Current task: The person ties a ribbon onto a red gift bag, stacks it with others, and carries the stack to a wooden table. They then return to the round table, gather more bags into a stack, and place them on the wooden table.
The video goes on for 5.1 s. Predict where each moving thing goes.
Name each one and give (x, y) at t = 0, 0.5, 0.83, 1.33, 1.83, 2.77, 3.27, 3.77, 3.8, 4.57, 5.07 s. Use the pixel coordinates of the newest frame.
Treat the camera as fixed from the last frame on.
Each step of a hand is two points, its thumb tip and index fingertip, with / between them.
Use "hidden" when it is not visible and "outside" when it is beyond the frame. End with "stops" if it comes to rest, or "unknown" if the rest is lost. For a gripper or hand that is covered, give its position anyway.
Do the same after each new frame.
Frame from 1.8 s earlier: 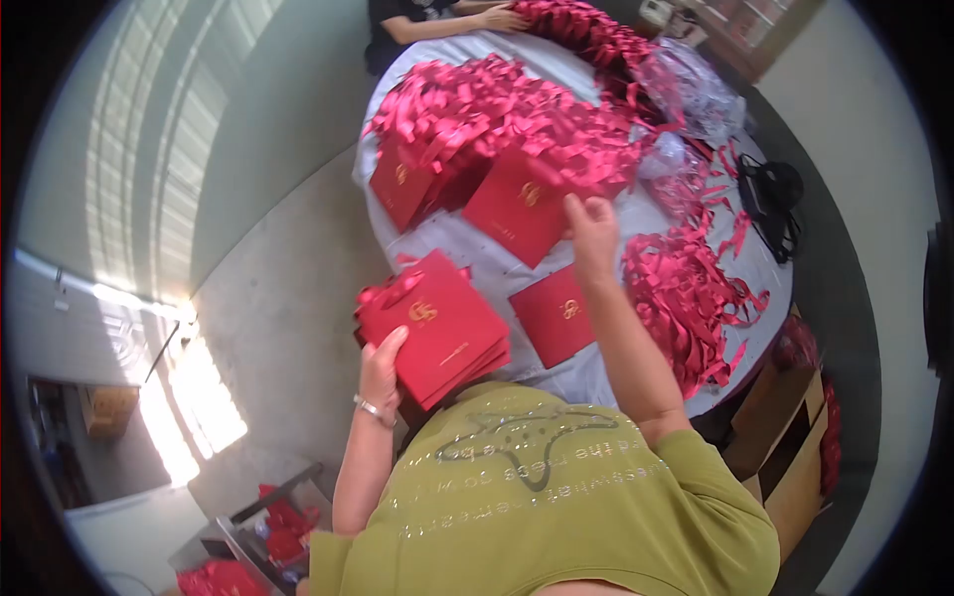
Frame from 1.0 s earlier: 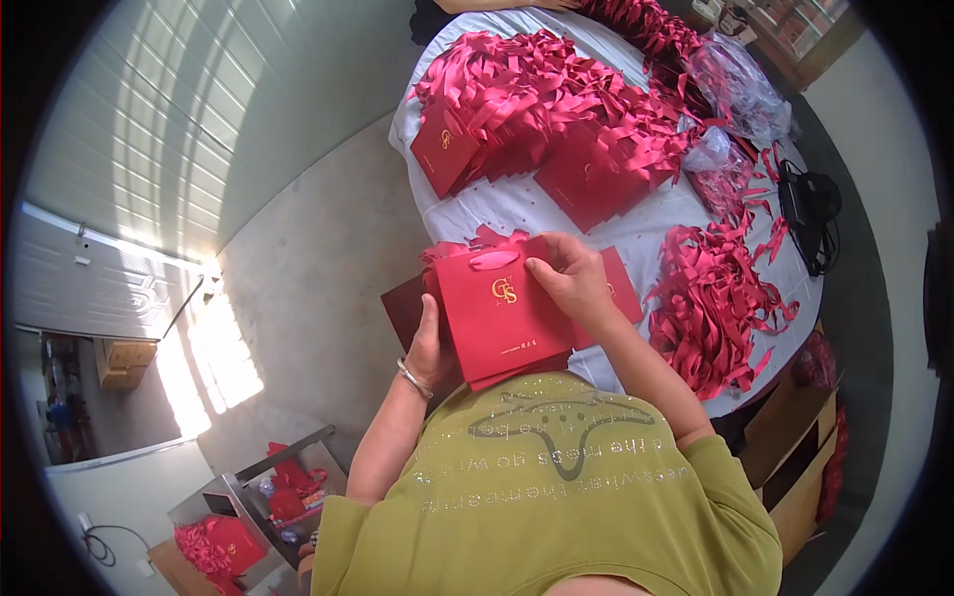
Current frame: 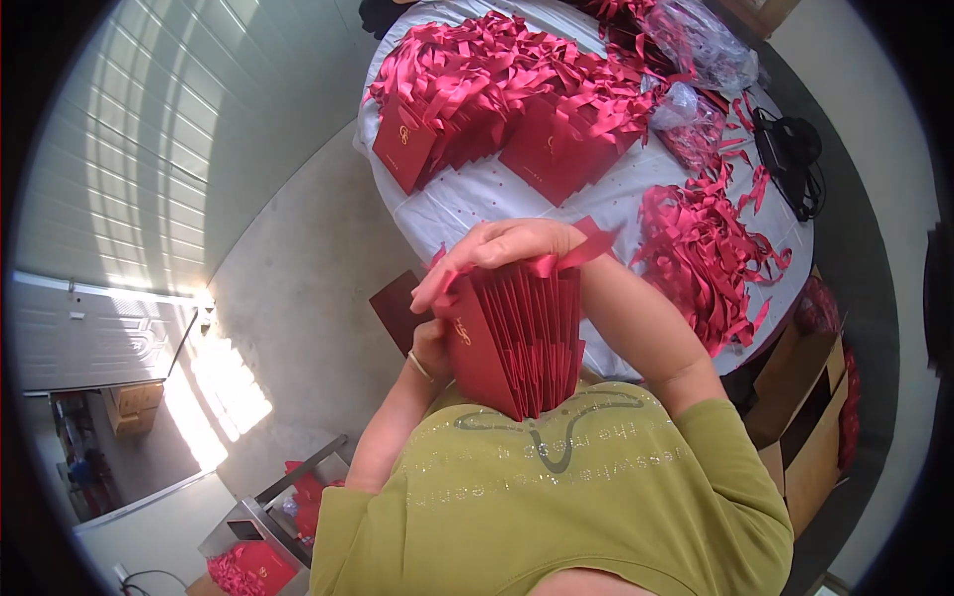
stack of red gift bags: (511, 331) hidden hidden hidden (430, 292) (430, 261) (376, 299) (381, 293) (382, 292) (402, 281) (460, 279)
small bunch of red gift bags: (555, 149) (555, 149) (555, 149) (555, 149) (555, 149) (555, 149) (555, 149) (555, 149) (555, 149) (562, 149) (624, 154)
right hand: (481, 259)/(436, 303) (518, 153)/(504, 154) (536, 334)/(529, 263) (524, 373)/(511, 296) (511, 358)/(478, 352) (469, 368)/(433, 349) (575, 173)/(593, 172) (569, 160)/(582, 169) (567, 161)/(580, 169) (574, 160)/(589, 157) (662, 175)/(657, 172)

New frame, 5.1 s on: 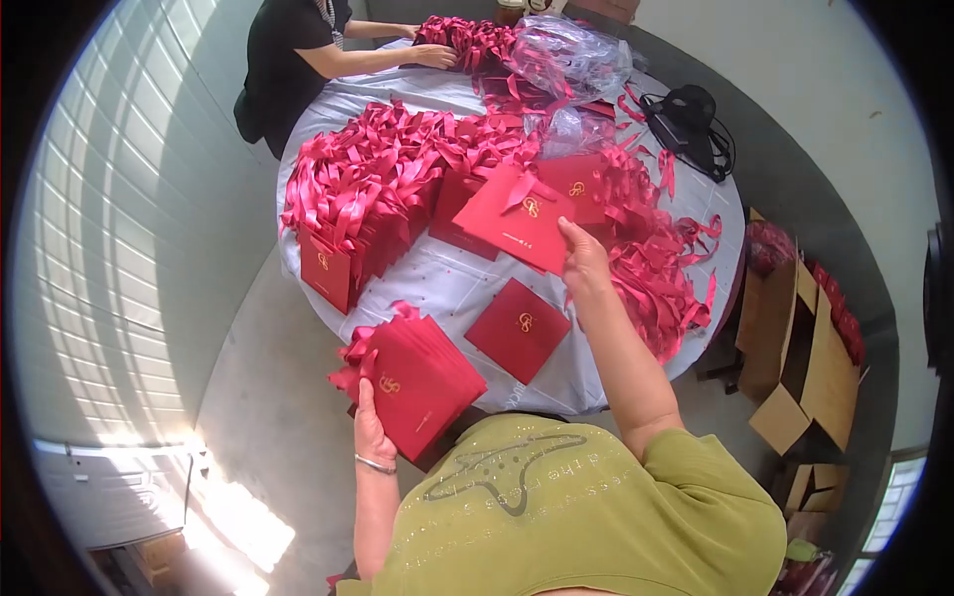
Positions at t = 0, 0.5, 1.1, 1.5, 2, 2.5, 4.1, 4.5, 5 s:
stack of red gift bags: (413, 381) (457, 402) (450, 387) (449, 391) (445, 387) (457, 386) (421, 326) (417, 326) (460, 394)
small bunch of red gift bags: (519, 216) (463, 331) (457, 373) (451, 386) (448, 385) (457, 388) hidden hidden hidden
left hand: (360, 382)/(382, 367) (406, 363)/(421, 363) (396, 370)/(420, 366) (376, 376)/(419, 364) (423, 392)/(416, 364) (429, 394)/(428, 365) (415, 363)/(416, 335) (413, 360)/(407, 331) (421, 415)/(435, 381)
right hand: (561, 219)/(556, 216) (498, 290)/(495, 291) (480, 332)/(484, 333) (472, 345)/(477, 344) (470, 354)/(484, 348) (430, 276)/(437, 261) (451, 353)/(453, 281) (438, 343)/(442, 274) (463, 262)/(392, 303)

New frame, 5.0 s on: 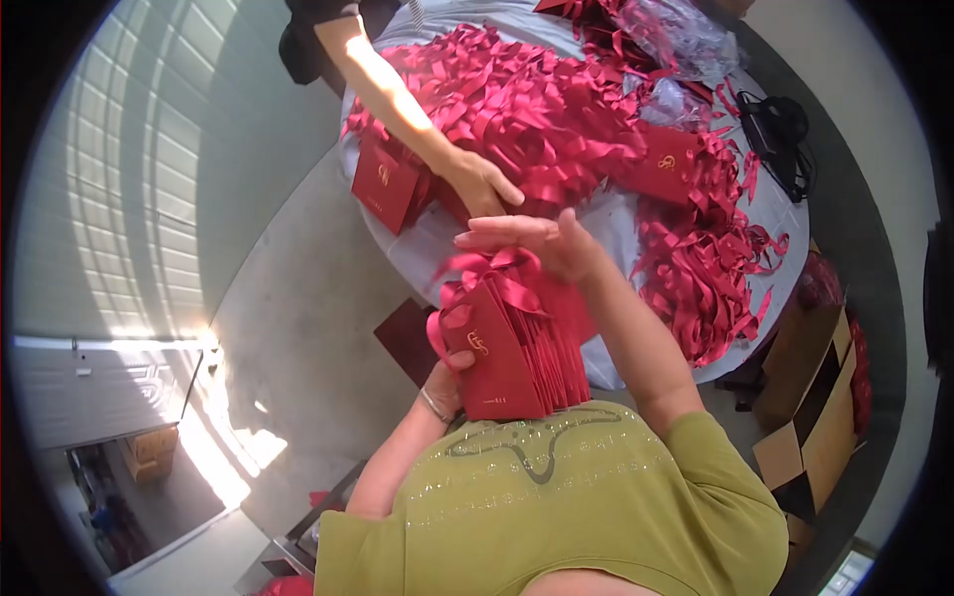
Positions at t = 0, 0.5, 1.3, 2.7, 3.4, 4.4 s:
stack of red gift bags: (514, 346) (486, 358) hidden (453, 398) (447, 369) (454, 387)
left hand: (468, 359)/(490, 325) (436, 362)/(475, 337) unknown
right hand: (569, 206)/(474, 231) (519, 184)/(458, 203) (515, 453)/(506, 396) (500, 440)/(471, 438) (512, 428)/(509, 415) (531, 429)/(553, 430)

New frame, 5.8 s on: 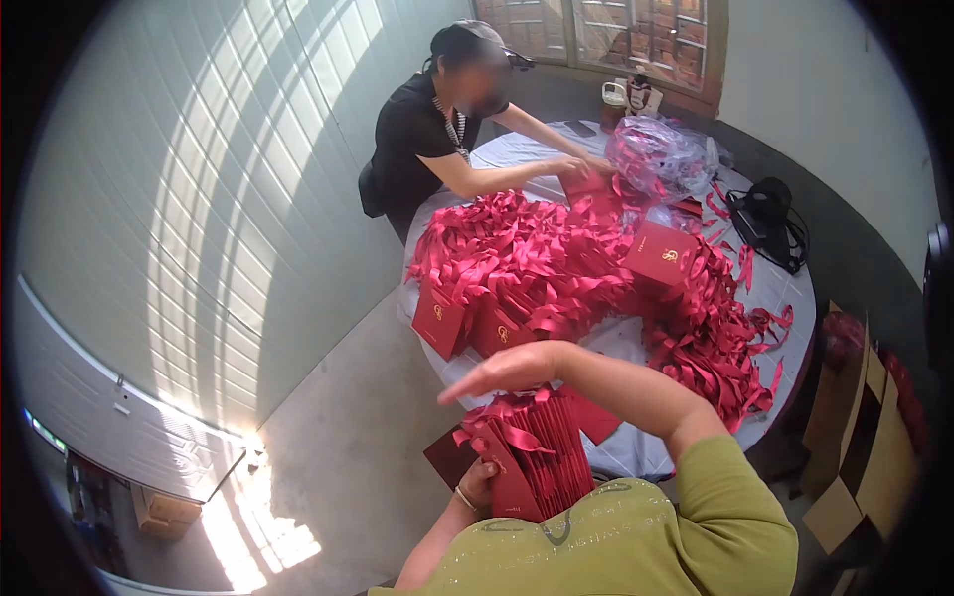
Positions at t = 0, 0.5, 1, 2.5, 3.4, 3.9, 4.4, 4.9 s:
stack of red gift bags: (532, 454) (544, 468) (483, 440) (510, 472) (481, 410) (516, 412) (520, 409) (543, 405)
left hand: (488, 466)/(514, 442) (496, 476)/(526, 448) (450, 451)/(489, 427) (488, 472)/(500, 460) (480, 432)/(466, 404) (503, 420)/(512, 402) (503, 423)/(514, 402) (528, 428)/(532, 407)
right hand: (480, 377)/(449, 396) (486, 432)/(473, 458) (550, 354)/(546, 364) (465, 406)/(459, 393) (500, 417)/(499, 374) (531, 428)/(544, 379) (530, 427)/(554, 385) (558, 423)/(580, 387)

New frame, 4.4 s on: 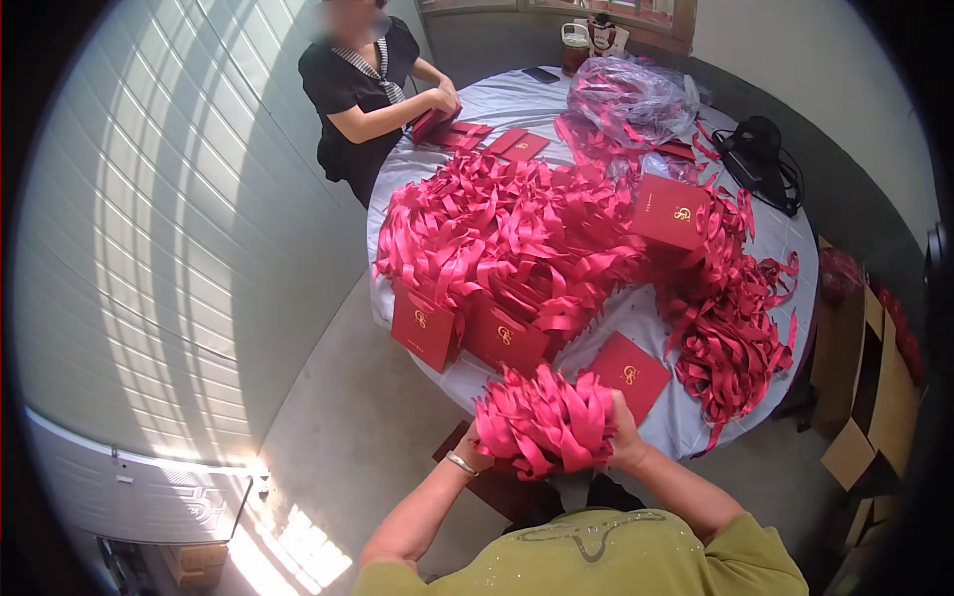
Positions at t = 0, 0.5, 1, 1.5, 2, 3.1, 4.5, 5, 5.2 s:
stack of red gift bags: (546, 426) (576, 423) (813, 471) (833, 497) (854, 496) hidden hidden hidden hidden
left hand: (526, 439)/(534, 414) (564, 454)/(561, 424) (809, 473)/(805, 444) (838, 468)/(828, 477) (863, 477)/(851, 486) unknown
right hand: (565, 450)/(586, 398) (600, 445)/(615, 394) (825, 476)/(823, 443) (848, 501)/(841, 492) (865, 499)/(854, 499) unknown

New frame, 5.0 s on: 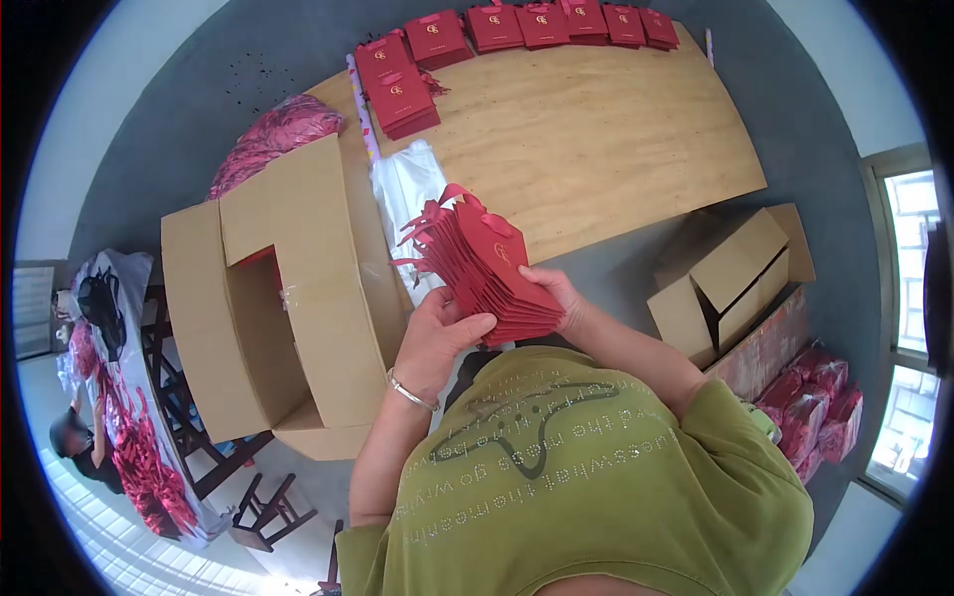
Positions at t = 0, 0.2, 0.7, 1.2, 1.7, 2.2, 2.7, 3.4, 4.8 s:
stack of red gift bags: (492, 273) (491, 277) (486, 292) (475, 291) (459, 302) (447, 308) (444, 307) (455, 270) (529, 75)
left hand: (489, 313)/(473, 285) (484, 321)/(471, 290) (480, 332)/(466, 303) (476, 325)/(462, 301) (457, 343)/(443, 313) (440, 365)/(395, 336) (431, 381)/(411, 358) (425, 360)/(413, 354) (447, 308)/(438, 303)
right hand: (524, 266)/(486, 277) (524, 271)/(484, 280) (520, 284)/(484, 291) (512, 286)/(473, 296) (496, 288)/(461, 302) (479, 291)/(444, 303) (485, 284)/(452, 291) (509, 262)/(472, 238) (550, 69)/(543, 67)

